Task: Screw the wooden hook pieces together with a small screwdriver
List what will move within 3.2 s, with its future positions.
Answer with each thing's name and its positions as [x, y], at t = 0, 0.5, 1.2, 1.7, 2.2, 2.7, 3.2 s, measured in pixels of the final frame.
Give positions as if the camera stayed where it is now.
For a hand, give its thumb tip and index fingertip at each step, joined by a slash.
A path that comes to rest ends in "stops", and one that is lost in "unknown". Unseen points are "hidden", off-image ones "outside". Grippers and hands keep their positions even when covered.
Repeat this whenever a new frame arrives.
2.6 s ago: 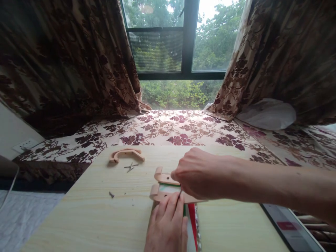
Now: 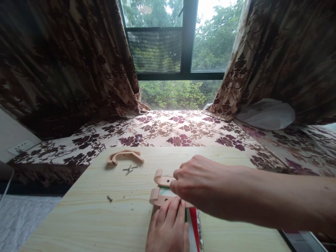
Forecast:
small black-handled screwdriver: hidden hidden hidden [181, 189] [181, 192] [192, 186] [202, 181]
right hand: [189, 188]/[188, 197] [185, 190]/[189, 199] [185, 184]/[188, 191] [186, 184]/[182, 188] [188, 184]/[186, 191] [188, 190]/[187, 196] [200, 187]/[201, 188]

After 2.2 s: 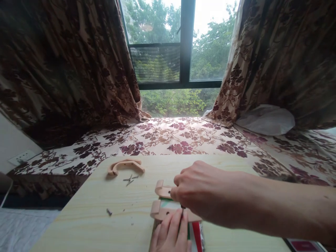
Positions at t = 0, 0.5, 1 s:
small black-handled screwdriver: [183, 206] [194, 200] [204, 194]
right hand: [190, 198]/[188, 206] [189, 204]/[189, 211] [201, 201]/[203, 202]

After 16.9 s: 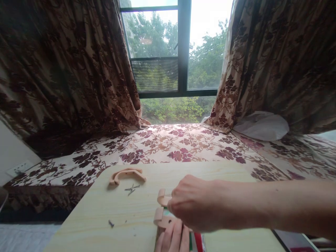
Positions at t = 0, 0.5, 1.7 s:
right hand: [185, 217]/[181, 217] [183, 213]/[188, 216] [187, 207]/[188, 211]

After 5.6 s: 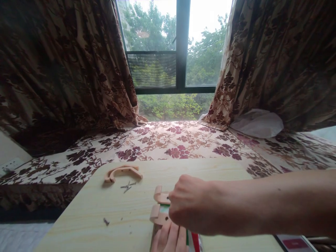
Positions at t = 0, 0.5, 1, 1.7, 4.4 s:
right hand: [181, 219]/[190, 224] [183, 218]/[187, 224] [181, 214]/[185, 222] [187, 210]/[192, 217] [185, 218]/[188, 222]

